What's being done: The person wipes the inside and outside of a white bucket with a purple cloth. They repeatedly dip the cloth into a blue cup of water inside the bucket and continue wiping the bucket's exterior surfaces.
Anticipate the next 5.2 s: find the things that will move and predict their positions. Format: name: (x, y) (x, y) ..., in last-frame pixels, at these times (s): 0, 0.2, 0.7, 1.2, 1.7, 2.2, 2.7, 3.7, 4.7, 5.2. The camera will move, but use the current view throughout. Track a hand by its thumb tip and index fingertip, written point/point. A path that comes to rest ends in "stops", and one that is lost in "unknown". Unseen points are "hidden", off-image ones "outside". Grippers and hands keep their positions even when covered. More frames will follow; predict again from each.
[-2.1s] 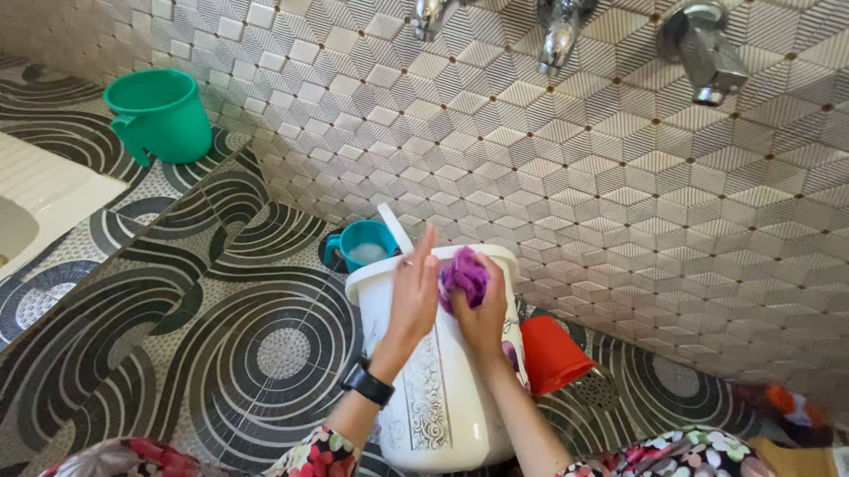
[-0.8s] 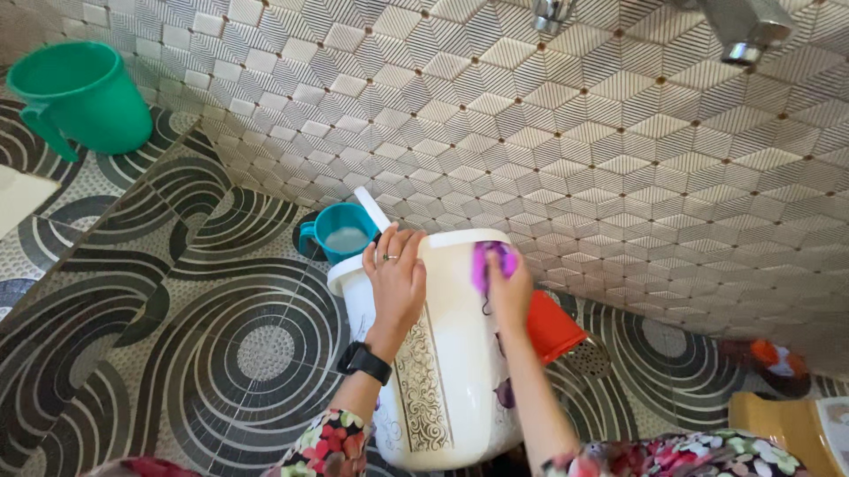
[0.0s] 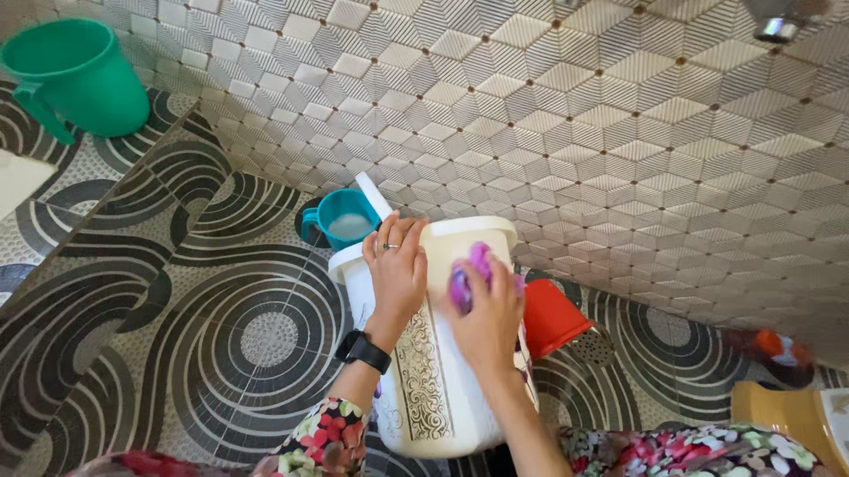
purple cloth: (475, 276) (505, 296) (470, 282) (477, 252) (446, 310) (445, 334) (453, 322) (477, 253) (493, 251) (473, 250)
left hand: (419, 252)/(422, 223) (417, 250)/(422, 221) (422, 251)/(427, 221) (424, 254)/(431, 222) (422, 245)/(435, 221) (440, 256)/(437, 220) stops
right hand: (447, 303)/(466, 270) (488, 305)/(500, 283) (454, 302)/(452, 275) (465, 263)/(481, 242) (438, 334)/(437, 319) (445, 373)/(441, 352) (445, 345)/(454, 318) (474, 256)/(484, 238) (486, 250)/(501, 235) (464, 251)/(476, 234)

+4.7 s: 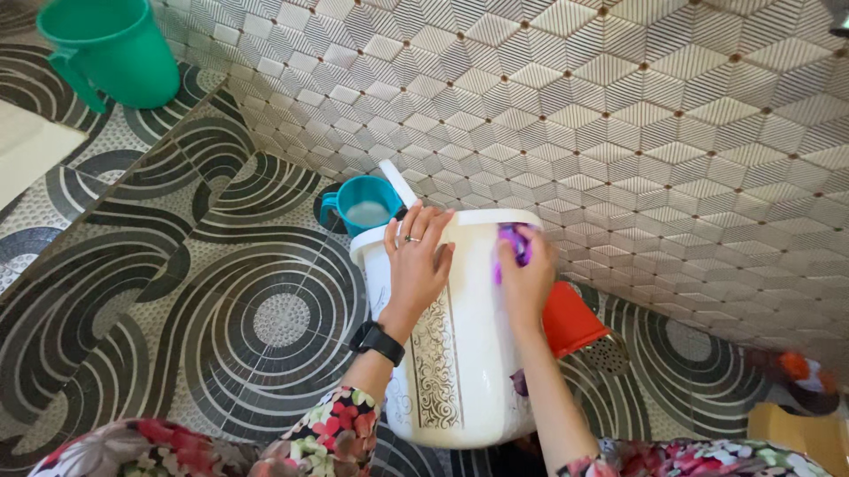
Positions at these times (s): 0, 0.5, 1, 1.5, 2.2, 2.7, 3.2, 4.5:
purple cloth: (512, 246) (492, 245) (508, 242) (533, 250) (481, 289) (484, 253) (487, 239) (463, 274)
left hand: (451, 248)/(449, 215) (454, 246)/(451, 213) (449, 247)/(448, 213) (448, 244)/(446, 211) (448, 243)/(447, 209) (447, 234)/(459, 213) (445, 228)/(458, 209) (452, 233)/(462, 212)
right hand: (505, 246)/(521, 231) (483, 245)/(496, 229) (501, 240)/(515, 228) (530, 236)/(536, 232) (473, 314)/(481, 291) (475, 271)/(482, 248) (481, 241)/(490, 225) (438, 296)/(451, 283)

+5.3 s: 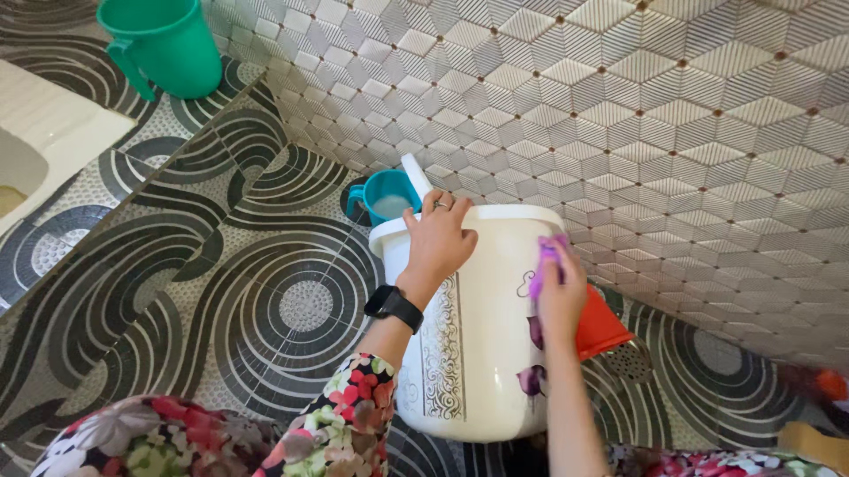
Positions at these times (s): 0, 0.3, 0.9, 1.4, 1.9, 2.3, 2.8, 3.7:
purple cloth: (547, 261) (529, 255) (519, 303) (551, 305) (528, 251) (489, 252) (490, 250) (541, 271)
right hand: (549, 260)/(552, 242) (529, 255)/(531, 237) (506, 316)/(514, 292) (547, 298)/(555, 281) (526, 247)/(534, 230) (480, 272)/(483, 248) (487, 275)/(488, 251) (546, 258)/(550, 242)

